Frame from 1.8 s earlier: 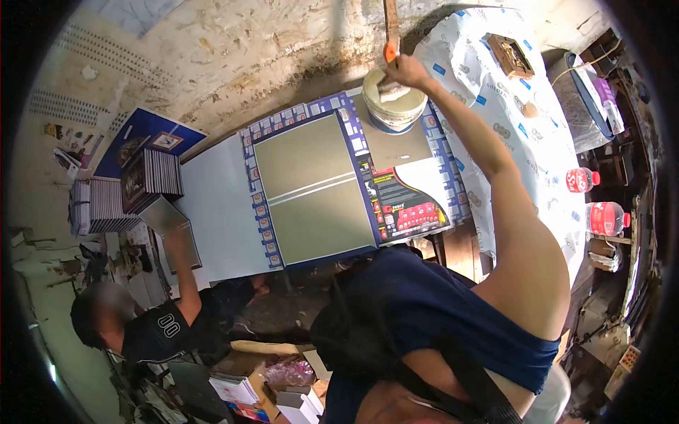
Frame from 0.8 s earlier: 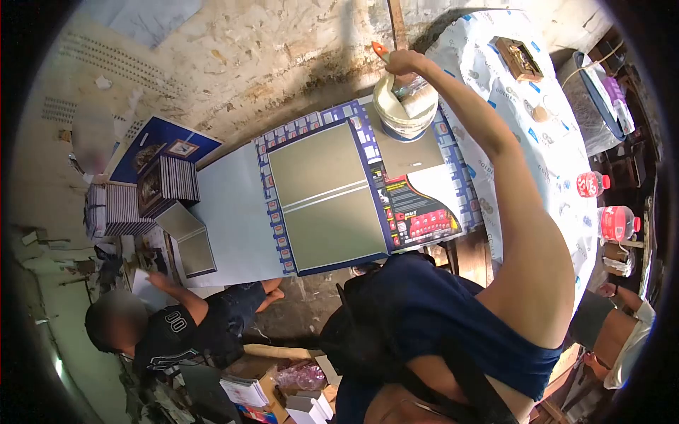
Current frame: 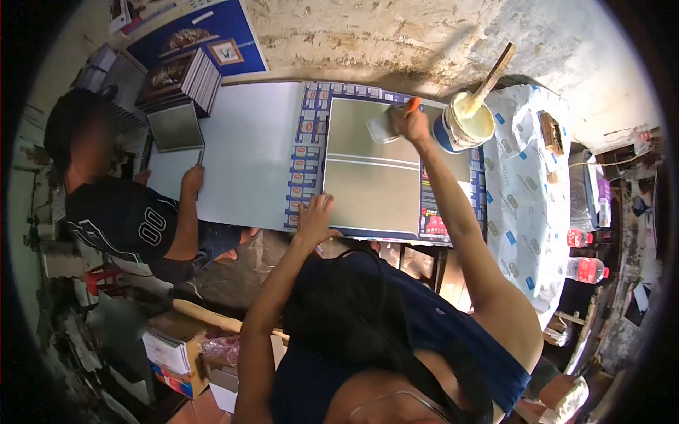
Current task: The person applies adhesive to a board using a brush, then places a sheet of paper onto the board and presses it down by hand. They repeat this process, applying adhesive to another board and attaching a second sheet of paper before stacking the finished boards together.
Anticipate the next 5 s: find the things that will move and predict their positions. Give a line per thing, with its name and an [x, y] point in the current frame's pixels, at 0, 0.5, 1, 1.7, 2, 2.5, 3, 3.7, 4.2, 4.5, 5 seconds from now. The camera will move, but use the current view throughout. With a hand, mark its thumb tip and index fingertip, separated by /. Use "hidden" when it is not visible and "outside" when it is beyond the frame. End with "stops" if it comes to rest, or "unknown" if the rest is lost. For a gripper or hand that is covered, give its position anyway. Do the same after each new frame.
wide brush with orange-tipped handle: [395, 119] [412, 175] [409, 218] [496, 248] [480, 231] [423, 192] [429, 142] [403, 105] [367, 95] [351, 97] [328, 94]
left hand: [339, 234]/[331, 197] [337, 233]/[329, 198] [336, 234]/[329, 197] [337, 232]/[328, 198] [342, 255]/[343, 226] [340, 249]/[345, 229] [352, 247]/[348, 226] [353, 249]/[345, 226] stops
right hand: [392, 111]/[400, 112] [402, 172]/[412, 168] [399, 213]/[407, 212] [495, 240]/[498, 239] [473, 222]/[480, 216] [418, 190]/[420, 188] [428, 150]/[429, 143] [405, 107]/[402, 102] [365, 94]/[367, 89] [348, 97]/[348, 93] [325, 104]/[325, 95]

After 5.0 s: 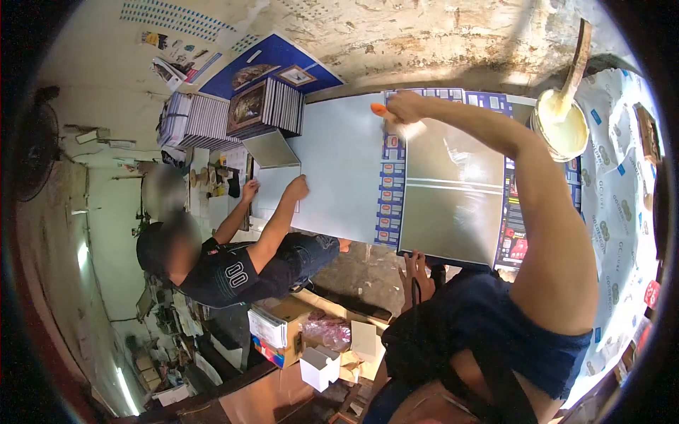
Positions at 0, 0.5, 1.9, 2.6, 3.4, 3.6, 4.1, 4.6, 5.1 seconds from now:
wide brush with orange-tipped handle: [396, 118] [396, 139] [458, 232] [496, 122] [409, 98] [400, 127] [378, 164] [495, 231] [505, 218]
right hand: [394, 131]/[393, 119] [402, 147]/[398, 141] [461, 231]/[461, 222] [495, 121]/[493, 114] [412, 106]/[416, 97] [395, 126]/[398, 116] [388, 170]/[383, 167] [498, 229]/[493, 228] [514, 217]/[510, 211]

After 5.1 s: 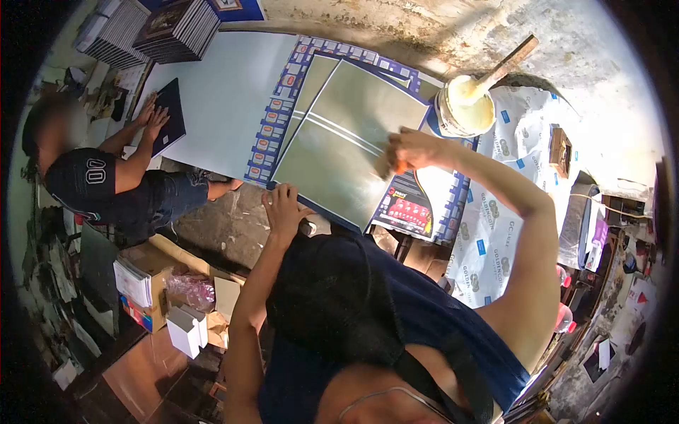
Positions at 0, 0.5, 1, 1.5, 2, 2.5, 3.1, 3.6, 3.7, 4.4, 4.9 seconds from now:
wide brush with orange-tipped handle: [393, 164] [488, 162] [307, 146] [295, 127] [277, 177] [275, 191] [324, 175] [290, 193] [278, 205] [269, 227] [294, 198]
grey cover board with navy border: [348, 138] [344, 128] [343, 127] [343, 127] [343, 127] [343, 127] [343, 127] [345, 131] [345, 131] [342, 129] [334, 131]
left hand: [312, 212]/[294, 188] [318, 207]/[293, 183] [347, 81]/[334, 80] [346, 93]/[335, 92] [351, 95]/[343, 90] [350, 88]/[344, 76] [352, 90]/[347, 79] [351, 91]/[346, 82] [351, 89]/[346, 81] [342, 92]/[339, 85] [263, 199]/[265, 177]
right hand: [402, 165]/[398, 159] [487, 168]/[486, 157] [312, 145]/[309, 136] [288, 140]/[286, 126] [277, 187]/[272, 174] [279, 192]/[273, 177] [313, 180]/[312, 170] [287, 205]/[283, 190] [279, 215]/[274, 201] [273, 230]/[270, 215] [296, 195]/[305, 198]

